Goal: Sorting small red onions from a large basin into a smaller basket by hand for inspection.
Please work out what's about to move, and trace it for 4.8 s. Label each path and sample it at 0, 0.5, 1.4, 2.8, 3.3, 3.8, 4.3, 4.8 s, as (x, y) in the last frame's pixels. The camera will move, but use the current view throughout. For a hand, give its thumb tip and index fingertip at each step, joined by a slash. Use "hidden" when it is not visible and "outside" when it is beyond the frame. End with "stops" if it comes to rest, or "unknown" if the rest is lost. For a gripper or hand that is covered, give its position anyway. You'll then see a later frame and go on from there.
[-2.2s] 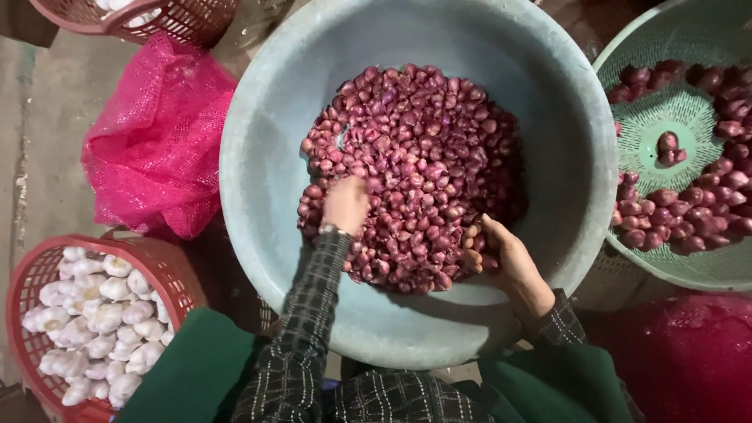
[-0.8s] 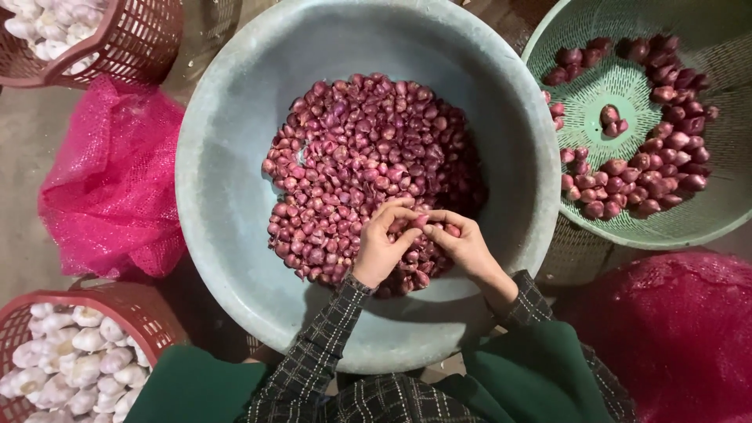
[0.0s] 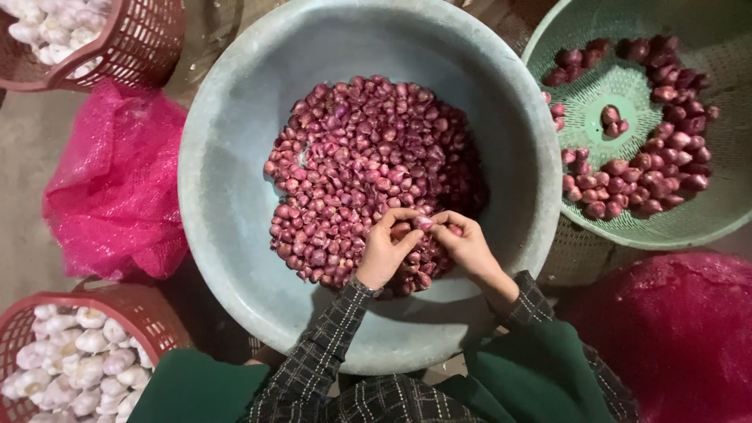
handful of red onions: (455, 230) (521, 213) hidden hidden hidden hidden hidden hidden
handful of red onions: hidden hidden hidden (450, 226) (443, 230) (432, 226) (639, 191) hidden
left hand: (425, 236)/(423, 218) (309, 205)/(311, 194) (389, 231)/(388, 223) (306, 232)/(302, 233) (349, 245)/(346, 241) (414, 225)/(414, 204) (389, 196)/(386, 186) (175, 199)/(190, 183)
right hand: (431, 228)/(427, 224) (538, 187)/(514, 184) (424, 211)/(414, 206) (459, 190)/(443, 193) (446, 197)/(435, 194) (451, 196)/(430, 198) (661, 182)/(629, 158) (399, 230)/(394, 220)

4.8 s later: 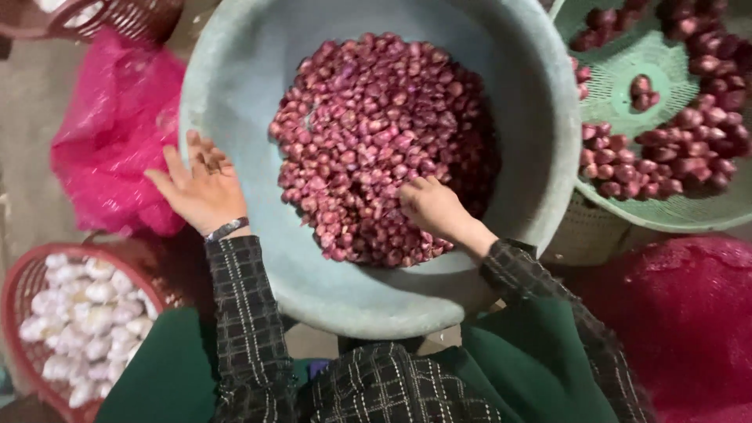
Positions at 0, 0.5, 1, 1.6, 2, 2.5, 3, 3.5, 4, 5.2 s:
handful of red onions: hidden hidden hidden (422, 217) (423, 212) (424, 206) (424, 203) (424, 206) (457, 186) hidden
left hand: (179, 155)/(196, 140) (334, 225)/(332, 207) (346, 214)/(341, 214) (326, 192)/(332, 182) (332, 203)/(331, 189) (350, 182)/(351, 168) (332, 206)/(330, 200) (353, 190)/(347, 187) (381, 142)/(390, 127) (403, 240)/(410, 232)
right hand: (411, 204)/(406, 193) (421, 194)/(422, 186) (400, 184)/(399, 194) (401, 186)/(391, 183) (407, 182)/(400, 188) (417, 172)/(401, 182) (415, 173)/(405, 185) (412, 175)/(398, 183) (470, 145)/(441, 154) (425, 217)/(420, 209)

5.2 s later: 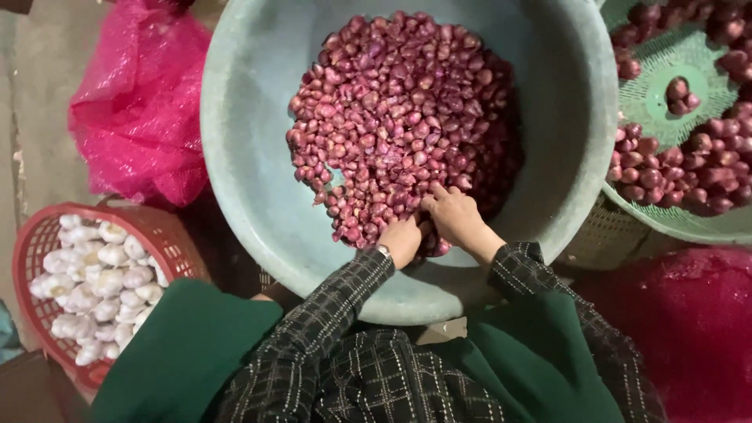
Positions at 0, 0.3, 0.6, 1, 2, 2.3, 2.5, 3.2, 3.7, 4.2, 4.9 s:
small red onion: hidden hidden hidden hidden (412, 200) (408, 198) (380, 161) hidden hidden hidden hidden
left hand: (412, 234)/(420, 226) (364, 233)/(361, 225) (358, 181)/(362, 171) (377, 211)/(379, 196) (415, 206)/(408, 188) (409, 184)/(411, 181) (366, 148)/(375, 148) (351, 182)/(345, 165) (354, 193)/(348, 183) (397, 170)/(404, 159) (448, 205)/(438, 188)
right hand: (436, 212)/(431, 204) (434, 209)/(432, 200) (413, 187)/(413, 181) (439, 154)/(430, 172) (418, 178)/(421, 191) (418, 164)/(412, 183) (423, 169)/(422, 176) (425, 176)/(416, 171) (424, 170)/(414, 170) (450, 156)/(422, 167) (692, 156)/(674, 135)

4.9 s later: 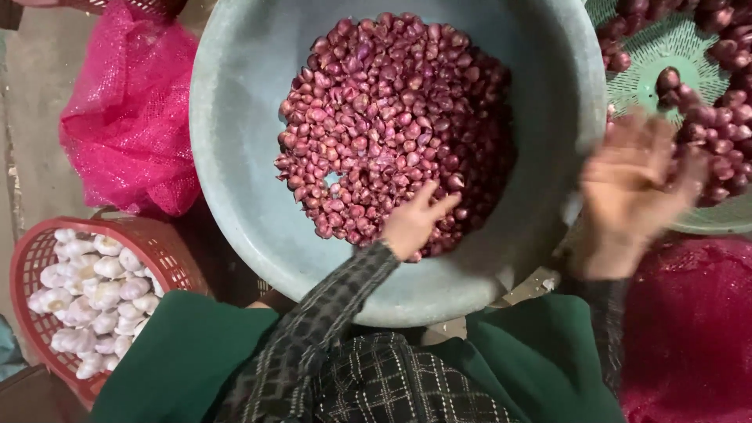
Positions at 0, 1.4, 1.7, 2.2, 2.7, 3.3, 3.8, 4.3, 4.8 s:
handful of red onions: hidden hidden (460, 178) (467, 167) (487, 174) (473, 178) (466, 182) (474, 181) (482, 181)
left hand: (443, 205)/(433, 188) (402, 206)/(408, 199) (417, 197)/(412, 182) (357, 215)/(366, 179) (320, 154)/(309, 127) (393, 198)/(390, 199) (310, 141)/(305, 135) (376, 180)/(380, 178) (299, 145)/(308, 142)
right hand: (681, 149)/(663, 129) (463, 155)/(457, 153) (464, 148)/(452, 153) (474, 153)/(465, 135) (479, 140)/(463, 124) (474, 142)/(461, 140) (469, 142)/(441, 150) (477, 136)/(453, 143) (488, 138)/(465, 142)

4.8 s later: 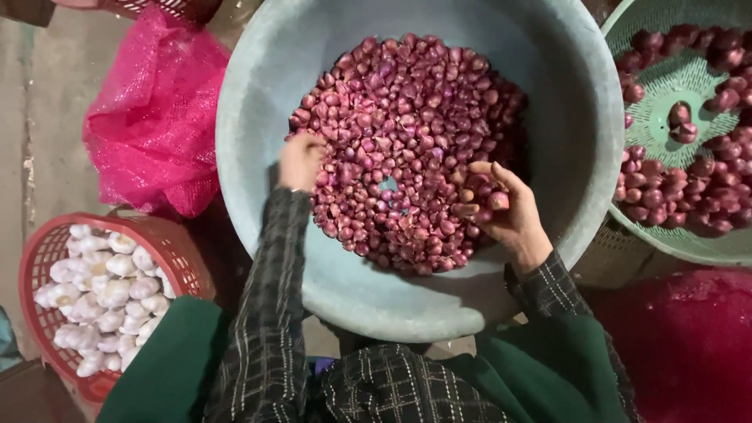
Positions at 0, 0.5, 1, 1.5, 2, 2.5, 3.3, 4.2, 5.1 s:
handful of red onions: (489, 197) (685, 191) hidden hidden hidden hidden hidden hidden hidden
handful of red onions: hidden hidden hidden hidden hidden hidden (505, 194) (488, 198) (480, 201)
left hand: (309, 155)/(318, 152) (280, 166)/(279, 151) (405, 186)/(407, 171) (445, 226)/(446, 224) (408, 184)/(416, 172) (453, 235)/(460, 223) (349, 180)/(353, 170) (402, 229)/(402, 227) (416, 240)/(409, 226)
right hand: (496, 157)/(473, 159) (728, 167)/(684, 135) (479, 174)/(463, 165) (518, 170)/(512, 165) (487, 174)/(480, 168) (497, 177)/(493, 173) (512, 170)/(508, 165) (488, 175)/(481, 170) (481, 179)/(474, 174)

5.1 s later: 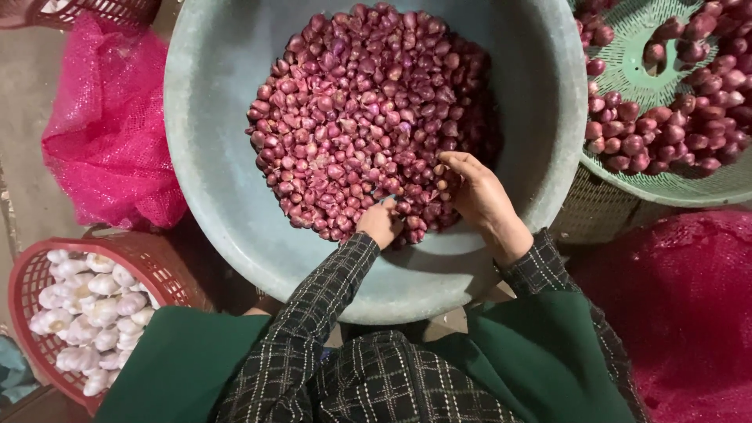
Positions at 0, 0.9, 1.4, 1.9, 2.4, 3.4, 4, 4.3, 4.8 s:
handful of red onions: (452, 180) (446, 179) (457, 179) (727, 124) hidden hidden hidden hidden hidden
small red onion: hidden hidden hidden hidden (402, 200) (426, 182) (426, 180) hidden hidden
left hand: (400, 224)/(392, 211) (404, 219)/(403, 209) (401, 174)/(407, 147) (379, 210)/(385, 195) (401, 209)/(393, 188) (418, 185)/(423, 164) (420, 190)/(425, 164) (401, 188)/(408, 175) (407, 213)/(412, 189)
right hand: (450, 157)/(443, 152) (443, 155)/(436, 153) (469, 137)/(439, 144) (751, 141)/(710, 93) (414, 206)/(415, 194) (442, 174)/(437, 175) (445, 163)/(432, 165) (452, 157)/(439, 161) (466, 154)/(452, 152)

